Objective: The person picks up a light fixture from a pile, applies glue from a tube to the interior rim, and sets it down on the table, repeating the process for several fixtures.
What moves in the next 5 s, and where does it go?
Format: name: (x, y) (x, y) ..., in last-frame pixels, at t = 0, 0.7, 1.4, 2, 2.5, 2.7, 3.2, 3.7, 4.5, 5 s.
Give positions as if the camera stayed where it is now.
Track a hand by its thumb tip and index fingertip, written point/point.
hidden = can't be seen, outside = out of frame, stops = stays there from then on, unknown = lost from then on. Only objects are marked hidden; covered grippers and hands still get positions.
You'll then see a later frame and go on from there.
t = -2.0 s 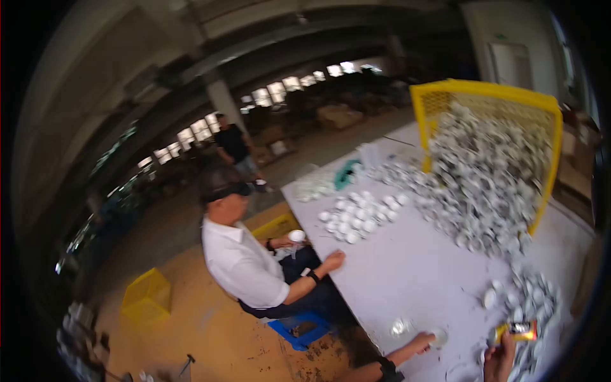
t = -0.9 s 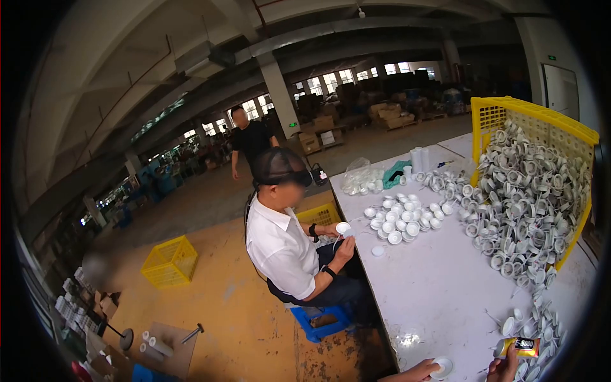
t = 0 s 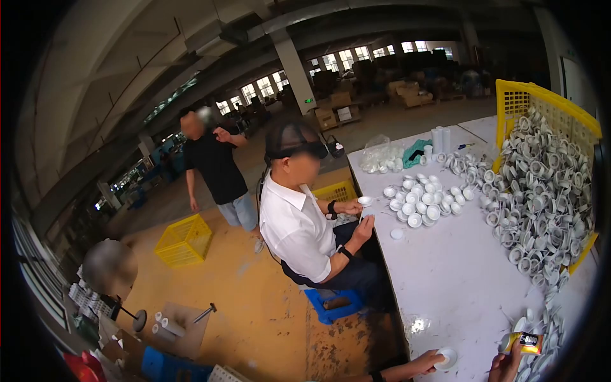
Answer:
white round LED light fixture: (444, 358) outside outside outside outside outside outside outside (465, 313) (415, 255)
left hand: (445, 357)/(447, 360) (493, 361)/(501, 369) unknown

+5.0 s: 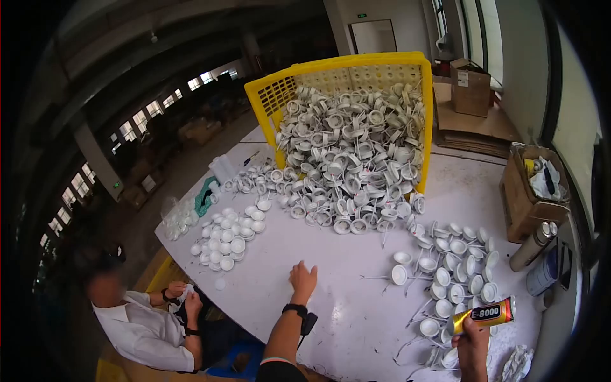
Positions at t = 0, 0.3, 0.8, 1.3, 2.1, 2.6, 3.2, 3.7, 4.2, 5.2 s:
yellow E-8000 glue tube: (483, 315) (497, 330) (463, 327) (420, 324) (425, 320) (372, 315) (333, 314) (340, 316) (344, 317) (457, 319)
white round LED light fixture: (228, 306) (171, 292) (171, 292) (171, 292) (171, 292) (171, 292) (171, 292) (171, 292) (171, 292) hidden
left hand: (314, 267)/(300, 260) (361, 206)/(350, 194) (358, 371)/(353, 340) (361, 374)/(355, 341) (360, 374)/(356, 336) (362, 373)/(356, 336) (366, 372)/(357, 336) (365, 373)/(357, 336) (362, 373)/(355, 336) (381, 304)/(377, 299)
right hand: (470, 318)/(469, 316) (486, 332)/(485, 326) (455, 329)/(450, 324) (413, 327)/(407, 325) (417, 321)/(410, 319) (366, 317)/(362, 315) (327, 318)/(324, 313) (332, 322)/(330, 317) (337, 322)/(335, 317) (447, 324)/(441, 323)

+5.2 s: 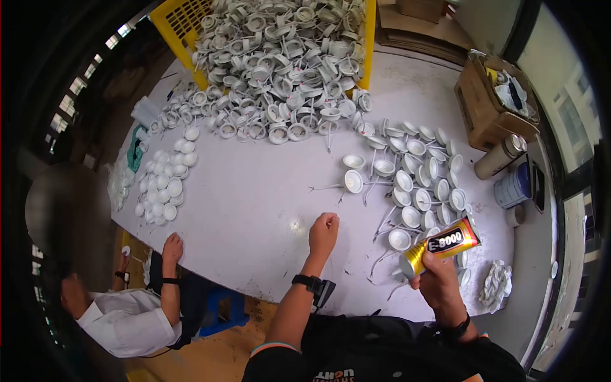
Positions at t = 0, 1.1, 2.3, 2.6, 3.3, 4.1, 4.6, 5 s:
yellow E-8000 glue tube: (440, 245) (458, 246) (463, 280) (460, 282) (455, 304) (442, 275) (462, 246) (452, 215)
white round LED light fixture: (353, 181) (364, 260) (391, 298) (389, 298) (383, 301) (386, 300) (277, 231) (249, 215)
left hand: (339, 220)/(334, 215) (343, 257)/(358, 256) (360, 284)/(389, 270) (358, 286)/(386, 270) (346, 288)/(370, 268) (345, 281)/(382, 272) (262, 223)/(274, 225) (238, 210)/(234, 212)
right hand: (428, 253)/(420, 250) (443, 256)/(433, 246) (422, 287)/(430, 264) (418, 285)/(424, 266) (426, 301)/(424, 284) (397, 282)/(404, 267) (442, 253)/(435, 247) (433, 219)/(429, 220)

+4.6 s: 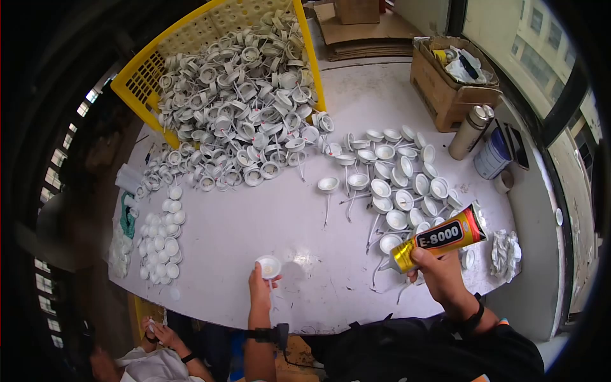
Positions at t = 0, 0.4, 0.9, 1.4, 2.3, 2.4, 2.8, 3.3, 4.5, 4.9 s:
yellow E-8000 glue tube: (438, 238) (425, 209) (434, 188) (455, 207) (456, 275) (455, 274) (452, 276) (451, 280) (399, 308) (368, 301)
white round LED light fixture: (268, 267) (244, 258) (163, 316) (163, 316) (163, 316) (163, 316) (163, 316) (163, 316) hidden hidden
white round LED light fixture: (327, 184) (327, 184) (328, 182) (325, 227) (390, 303) (391, 303) (388, 300) (380, 301) (349, 332) (311, 341)
left hand: (255, 263)/(268, 262) (234, 255)/(231, 258) (327, 184)/(319, 195) (317, 229)/(331, 228) (361, 303)/(379, 280) (360, 302)/(381, 277) (358, 301)/(379, 275) (352, 298)/(374, 277) (321, 322)/(347, 298) (290, 332)/(319, 316)
right hand: (418, 250)/(412, 246) (407, 220)/(404, 221) (421, 194)/(416, 197) (441, 216)/(434, 208) (417, 291)/(417, 269) (417, 289)/(418, 267) (411, 286)/(413, 268) (408, 283)/(407, 273) (354, 325)/(355, 311) (332, 325)/(332, 307)

